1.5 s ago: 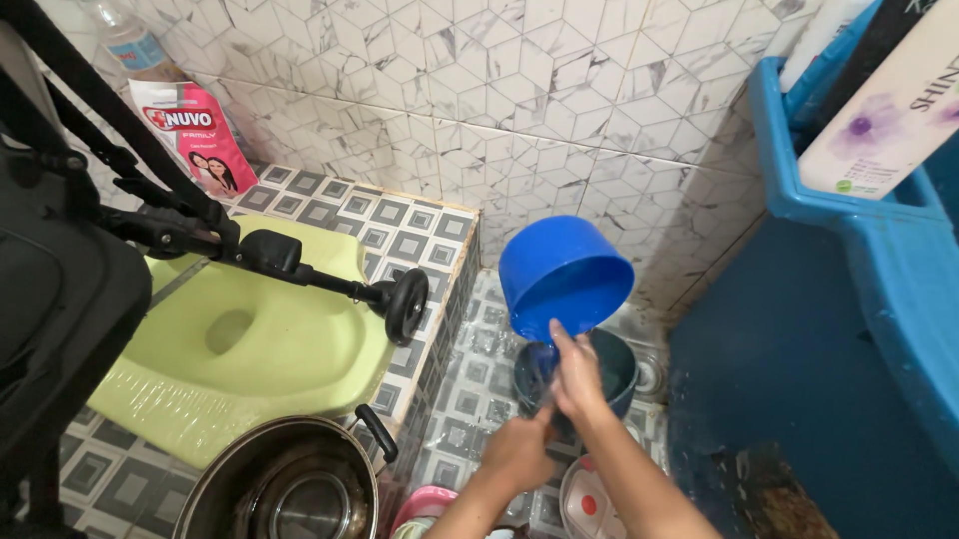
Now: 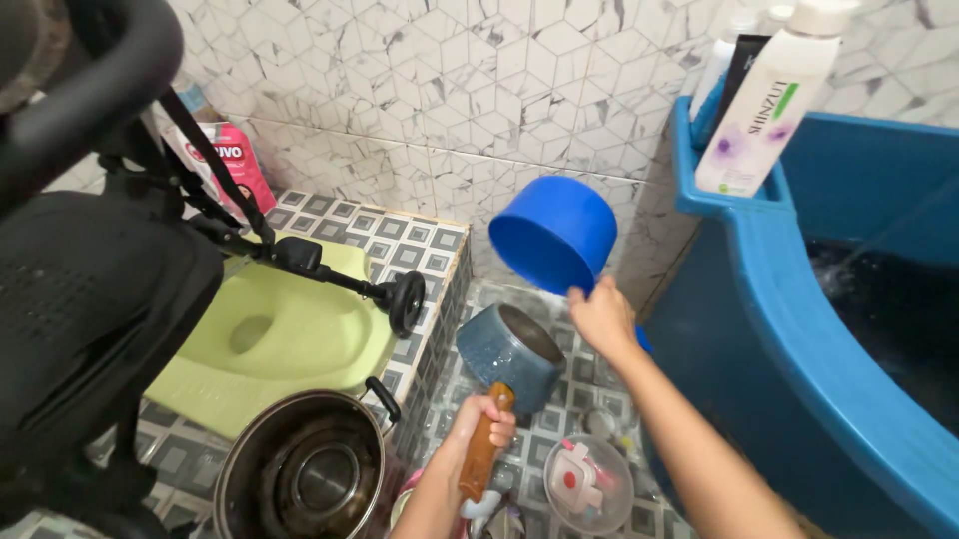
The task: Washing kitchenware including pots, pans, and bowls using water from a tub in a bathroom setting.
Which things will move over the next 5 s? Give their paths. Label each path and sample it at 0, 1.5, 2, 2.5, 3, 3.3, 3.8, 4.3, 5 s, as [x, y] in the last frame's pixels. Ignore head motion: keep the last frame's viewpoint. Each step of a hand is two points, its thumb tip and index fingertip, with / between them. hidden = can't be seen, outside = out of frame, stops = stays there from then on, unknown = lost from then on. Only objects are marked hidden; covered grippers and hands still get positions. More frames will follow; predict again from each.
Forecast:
blue plastic water dipper: [553, 235] [633, 314] [507, 261] [392, 314] [407, 313] [424, 306] [454, 272] [854, 149] [792, 330]
teal saucepan with wooden handle: [511, 356] [507, 376] [299, 385] [293, 435] [296, 432] [303, 435] [302, 448] [300, 475] [300, 475]
left hand: [496, 413]/[498, 414] [510, 470]/[487, 414] [276, 533]/[265, 457] outside/[268, 506] outside/[269, 495] outside/[272, 488] outside/[253, 490] [713, 374]/[709, 314] [883, 356]/[857, 328]
right hand: [577, 283]/[599, 289] [592, 349]/[625, 354] [460, 319]/[513, 319] [357, 401]/[410, 373] [381, 394]/[430, 367] [410, 382]/[447, 360] [457, 352]/[462, 349] [861, 264]/[855, 284] [786, 371]/[788, 372]

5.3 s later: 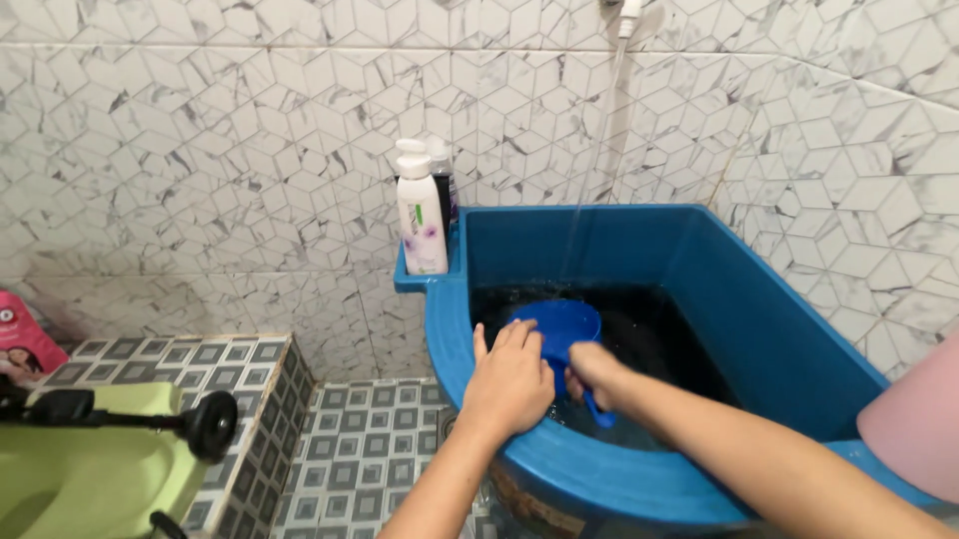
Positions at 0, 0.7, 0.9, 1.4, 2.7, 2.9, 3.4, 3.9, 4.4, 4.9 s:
blue plastic water dipper: [556, 329] [450, 323] [379, 398] outside [417, 527] [413, 507] [425, 454] [409, 446] [414, 450] [422, 432]
red pan with black underside: outside outside outside outside [433, 478] [431, 491] [427, 525] [427, 525] [427, 525] [412, 510]
purple plastic bowl: outside outside outside outside outside outside [368, 479] [323, 480] stops
left hand: [544, 362]/[538, 340] [376, 498]/[370, 472] outside outside outside [411, 535]/[410, 532] [393, 511]/[367, 502] [342, 513]/[321, 526] [346, 503]/outside outside/[461, 522]
right hand: [568, 357]/[569, 367] [520, 307]/[530, 326] [462, 429]/[465, 436] outside outside outside [453, 497]/[452, 519] [433, 488]/[434, 506] [440, 491]/[438, 505] [444, 477]/[446, 495]

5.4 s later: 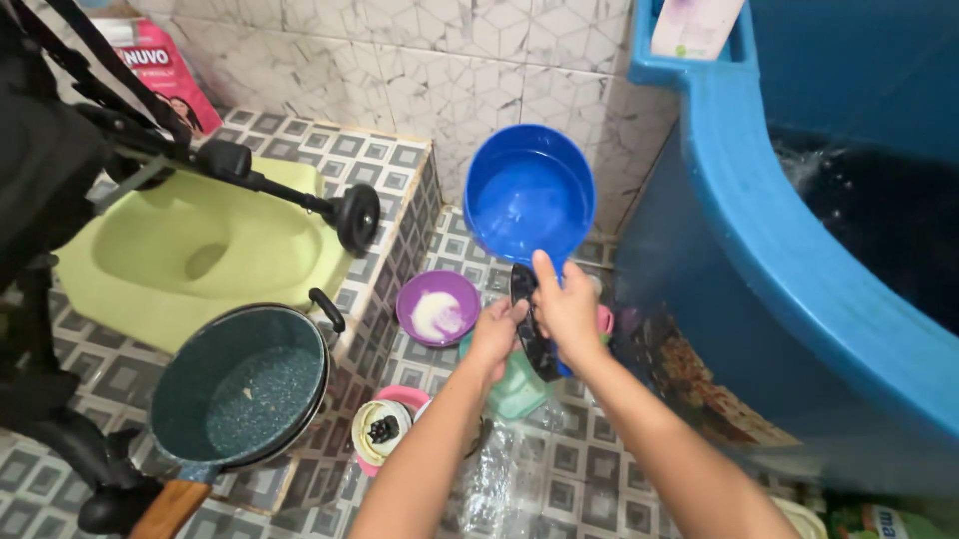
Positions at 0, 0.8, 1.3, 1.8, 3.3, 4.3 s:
blue plastic water dipper: [527, 196] [493, 195] [488, 174] [469, 206] [489, 212] [526, 176]
red pan with black underside: [532, 322] [556, 333] [503, 328] [532, 299] [526, 326] [483, 296]
left hand: [528, 304]/[534, 307] [480, 307]/[495, 304] [525, 310]/[525, 299] [521, 346]/[526, 318] [513, 366]/[527, 341] [436, 255]/[448, 272]
right hand: [538, 259]/[540, 281] [497, 248]/[498, 263] [508, 231]/[508, 254] [488, 264]/[482, 268] [501, 258]/[502, 264] [539, 230]/[545, 262]

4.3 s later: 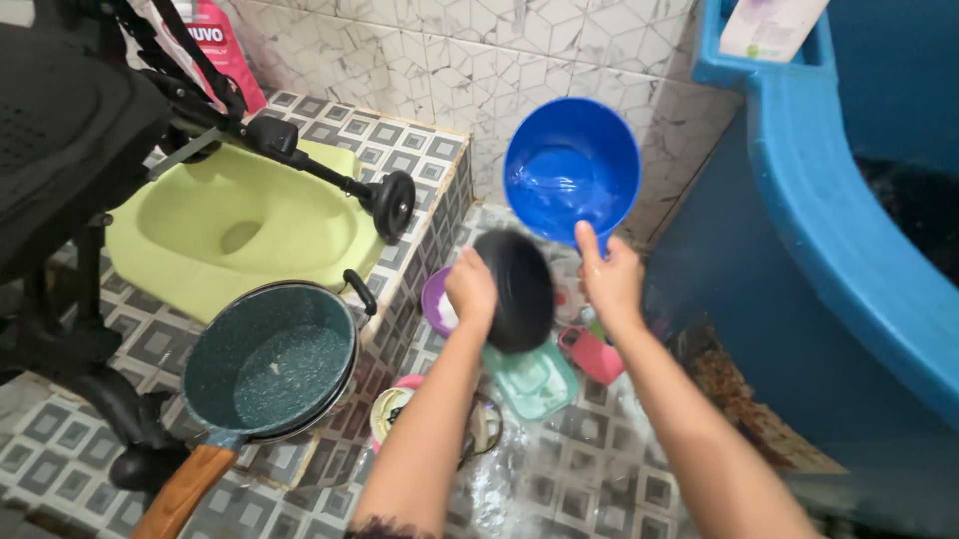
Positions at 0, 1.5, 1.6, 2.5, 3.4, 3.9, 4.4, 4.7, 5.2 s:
blue plastic water dipper: [571, 171] [400, 207] [409, 210] [517, 294] [517, 258] [523, 234] [560, 213] [563, 218] [567, 148]
red pan with black underside: [512, 290] [259, 340] stops
purple plastic bowl: [442, 302] [442, 302] [442, 302] [454, 298] [442, 298] [485, 276] [518, 289] [508, 293] [511, 243]
left hand: [469, 247]/[479, 265] [327, 384]/[327, 379] [331, 381]/[328, 379] [467, 346]/[468, 349] [487, 308]/[474, 298] [503, 314]/[505, 304] [509, 256]/[519, 267] [478, 258]/[490, 264] [445, 225]/[472, 232]
right hand: [581, 227]/[584, 260] [438, 248]/[445, 261] [443, 248]/[450, 261] [538, 325]/[555, 328] [540, 305]/[560, 296] [546, 284]/[567, 274] [592, 270]/[614, 262] [588, 290]/[609, 273] [605, 253]/[612, 223]

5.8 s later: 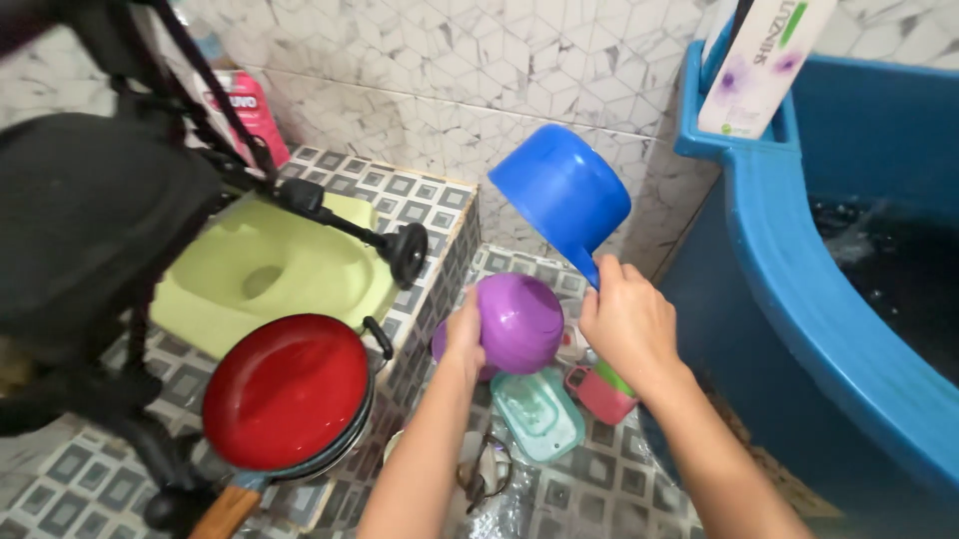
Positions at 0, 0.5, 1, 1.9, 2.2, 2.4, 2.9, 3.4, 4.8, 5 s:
blue plastic water dipper: [559, 189] [466, 211] [391, 254] [901, 228] [829, 292] [812, 320] [933, 206] [702, 77] [487, 239] [492, 230]
purple plastic bowl: [515, 322] [323, 309] [276, 379] hidden hidden hidden [270, 399] stops
purple plastic bowl: [454, 347] [454, 347] [454, 347] [454, 347] [487, 332] [524, 303] [572, 309] [519, 320] [491, 361] [487, 358]
left hand: [463, 292]/[483, 299] [399, 351]/[401, 331] [332, 409]/[338, 398] [479, 365]/[475, 356] [492, 356]/[488, 358] [518, 341]/[517, 344] [551, 321]/[547, 311] [498, 277]/[514, 275] [466, 332]/[482, 336] [532, 365]/[529, 350]
right hand: [591, 292]/[603, 271] [482, 267]/[473, 276] [412, 301]/[408, 314] [931, 308]/[957, 309] [877, 359]/[879, 354] [851, 370]/[865, 379] outside [775, 136]/[786, 160] [504, 288]/[499, 308] [508, 282]/[504, 299]

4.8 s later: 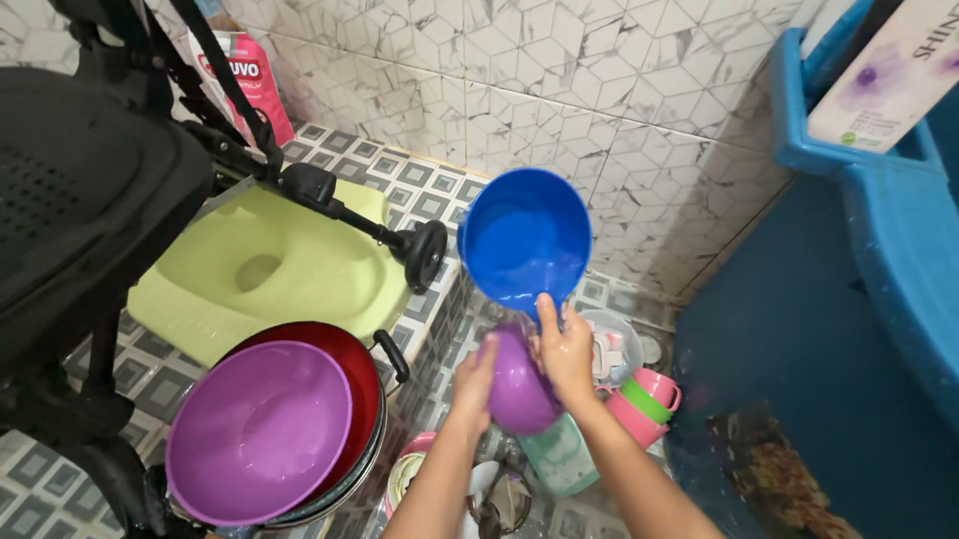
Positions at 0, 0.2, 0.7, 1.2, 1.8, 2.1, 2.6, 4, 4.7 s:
blue plastic water dipper: [524, 240] [533, 229] [528, 258] [540, 263] [557, 254] [612, 254] [603, 244] [650, 381] [632, 434]
purple plastic bowl: [520, 382] [518, 381] [597, 384] [599, 419] [560, 411] [531, 347] [529, 357] [263, 432] [263, 432]
mint green plastic container: [559, 454] [559, 454] [559, 454] [559, 454] [559, 454] [559, 454] [559, 454] [558, 428] [538, 411]
left hand: [488, 340]/[505, 345] [565, 386]/[561, 366] [563, 431]/[571, 409] [563, 455]/[568, 447] [558, 393]/[560, 382] [486, 316]/[495, 329] [510, 294]/[517, 303] [583, 477]/[581, 469] [569, 479]/[566, 474]
right hand: [543, 299]/[534, 321] [549, 294]/[542, 312] [549, 313]/[542, 328] [552, 316]/[544, 340] [579, 310]/[586, 342] [619, 312]/[611, 350] [611, 304]/[613, 322] [701, 449]/[699, 470] [669, 506]/[684, 493]

